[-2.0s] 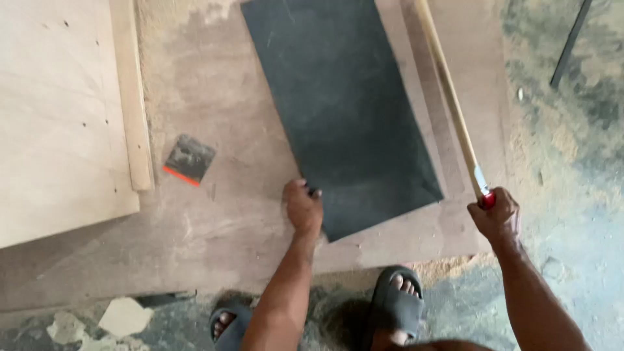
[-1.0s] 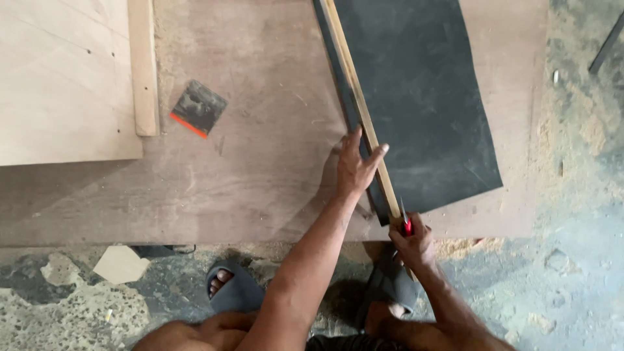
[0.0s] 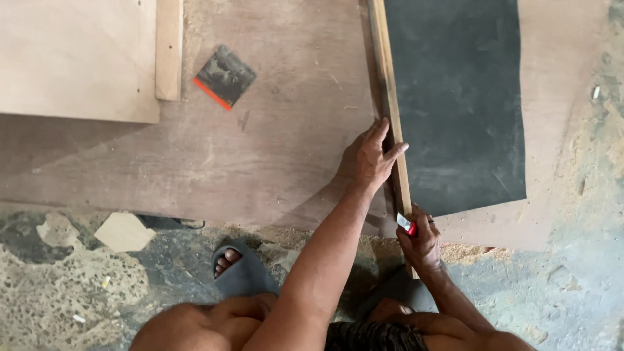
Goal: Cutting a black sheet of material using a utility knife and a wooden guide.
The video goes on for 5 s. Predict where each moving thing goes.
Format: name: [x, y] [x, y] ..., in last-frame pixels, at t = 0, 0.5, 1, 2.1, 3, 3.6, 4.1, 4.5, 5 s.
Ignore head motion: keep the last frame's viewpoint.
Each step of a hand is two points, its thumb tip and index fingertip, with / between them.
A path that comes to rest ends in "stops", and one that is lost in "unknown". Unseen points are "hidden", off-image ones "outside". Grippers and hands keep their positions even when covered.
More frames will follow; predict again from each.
long wooden guide strip: [391, 98] [395, 102] [393, 109] [406, 154] [405, 160] [401, 152] [392, 119] [387, 109] [375, 98]
red utility knife: [408, 226] [407, 228] [409, 226] [421, 220] [419, 217] [417, 219] [409, 216] [404, 213] [400, 203]
left hand: [408, 145]/[384, 117] [409, 144]/[387, 116] [408, 145]/[385, 117] [414, 135]/[395, 108] [413, 133]/[399, 118] [409, 132]/[388, 106] [400, 131]/[380, 104] [400, 129]/[373, 93] [381, 125]/[375, 83]
right hand: [402, 227]/[411, 205] [401, 228]/[409, 215] [404, 228]/[412, 208] [408, 213]/[418, 213] [404, 211]/[416, 211] [403, 210]/[414, 210] [396, 210]/[405, 197] [393, 208]/[404, 202] [404, 198]/[407, 191]

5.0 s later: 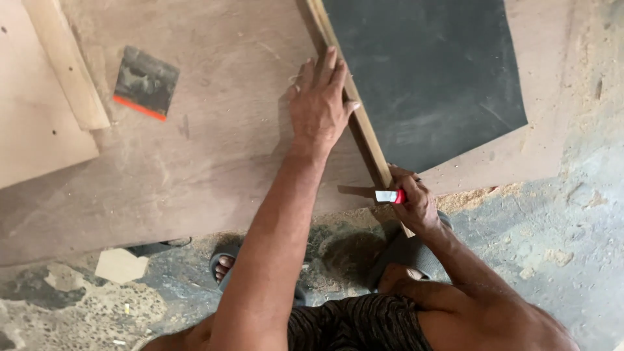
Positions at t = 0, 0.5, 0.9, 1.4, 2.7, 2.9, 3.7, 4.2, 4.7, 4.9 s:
long wooden guide strip: [344, 78] [332, 45] [326, 34] [322, 28] [332, 19] [331, 14] outside outside outside outside
red utility knife: [394, 197] [433, 43] outside outside [504, 135] [488, 155] outside outside outside outside
left hand: [357, 110]/[339, 60] [353, 107]/[334, 51] [352, 107]/[332, 53] [350, 103]/[328, 48] [365, 107]/[338, 53] [374, 92]/[329, 49] outside outside [561, 33]/outside [539, 30]/outside
right hand: [397, 189]/[400, 182] [427, 72]/[425, 55] outside outside [490, 147]/[483, 153] [476, 172]/[468, 179] unknown

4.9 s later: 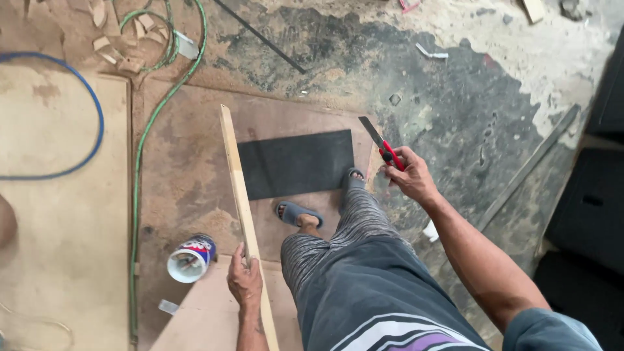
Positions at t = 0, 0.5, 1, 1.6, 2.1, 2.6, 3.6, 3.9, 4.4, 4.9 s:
long wooden guide strip: [246, 220] [234, 242] [212, 295] [205, 264] [221, 273] [232, 268] [238, 268] stops
red utility knife: [386, 151] [414, 169] [386, 258] [311, 302] [310, 306] [312, 305] stops
left hand: [253, 258]/[240, 244] [240, 265]/[227, 253] [218, 306]/[194, 297] [223, 275]/[208, 274] [230, 272]/[212, 277] [244, 267]/[227, 267] [251, 266]/[232, 268] stops
right hand: [382, 167]/[386, 157] [409, 186]/[414, 185] [376, 277]/[377, 264] [304, 317]/[300, 295] [310, 314]/[304, 302] [315, 317]/[307, 301] [314, 312]/[296, 289] [316, 311]/[298, 288] [315, 310]/[303, 295] [318, 309]/[301, 290]

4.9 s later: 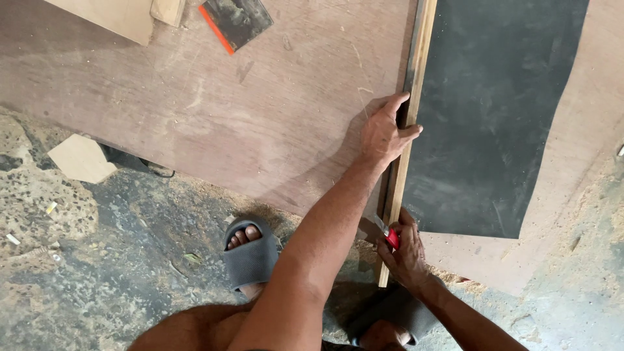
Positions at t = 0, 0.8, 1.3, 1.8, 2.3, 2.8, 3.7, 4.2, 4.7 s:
long wooden guide strip: [412, 109] [413, 106] [407, 138] [406, 150] [404, 150] [411, 110] [416, 63] [419, 57] [418, 51]
red utility knife: [390, 236] [389, 233] [394, 231] [395, 233] [408, 227] [400, 225] outside hidden hidden
left hand: [421, 128]/[405, 92] [423, 125]/[407, 89] [425, 118]/[407, 83] [428, 117]/[412, 84] [430, 108]/[407, 96] [428, 112]/[411, 57] [412, 107]/[418, 61] [415, 102]/[421, 54] [414, 100]/[419, 51]
right hand: [379, 242]/[400, 214] [379, 240]/[395, 219] [382, 237]/[399, 215] [381, 235]/[399, 218] [383, 228]/[403, 217] [380, 228]/[402, 213] outside unknown

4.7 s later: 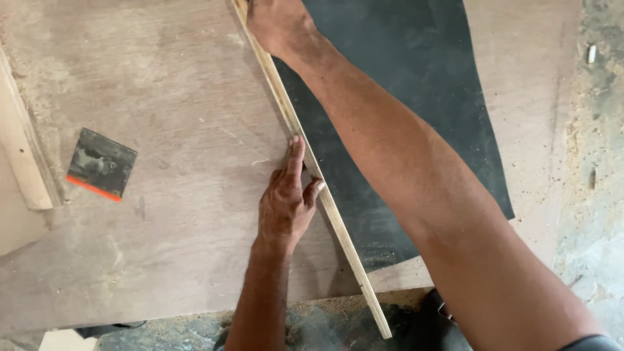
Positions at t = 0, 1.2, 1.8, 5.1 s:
black rectangular sheet: [400, 98] [370, 138] [473, 74] [371, 160]
long wooden guide strip: [297, 135] [241, 225] [199, 287] hidden
red utility knife: hidden [478, 83] [605, 134] [587, 158]
left hand: [322, 184]/[296, 136] [258, 259]/[214, 234] [232, 342]/[157, 326] unknown

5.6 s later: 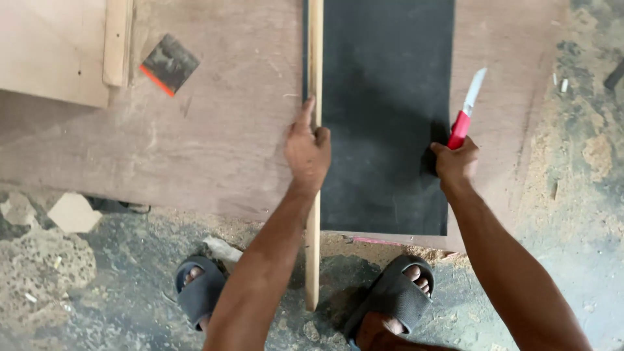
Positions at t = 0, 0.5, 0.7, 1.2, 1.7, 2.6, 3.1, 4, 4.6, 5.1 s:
black rectangular sheet: [382, 102] [394, 84] stops
long wooden guide strip: [315, 107] [293, 122] [277, 123] [285, 129] [282, 131] [279, 129] [275, 123] [269, 74] [263, 80] [272, 78]
red utility knife: [462, 122] [329, 81] [264, 62] hidden hidden [283, 50] [276, 49] [279, 42] [269, 46] [288, 38]
left hand: [320, 128]/[308, 97] [305, 141]/[274, 112] [304, 197]/[272, 181] [300, 210]/[274, 201] [292, 208]/[273, 201] [293, 211]/[273, 203] [295, 208]/[278, 204] [299, 205]/[286, 205] [289, 204]/[276, 200] [291, 199]/[273, 200]
right hand: [433, 145]/[447, 139] [312, 112]/[329, 111] [257, 97]/[274, 90] unknown

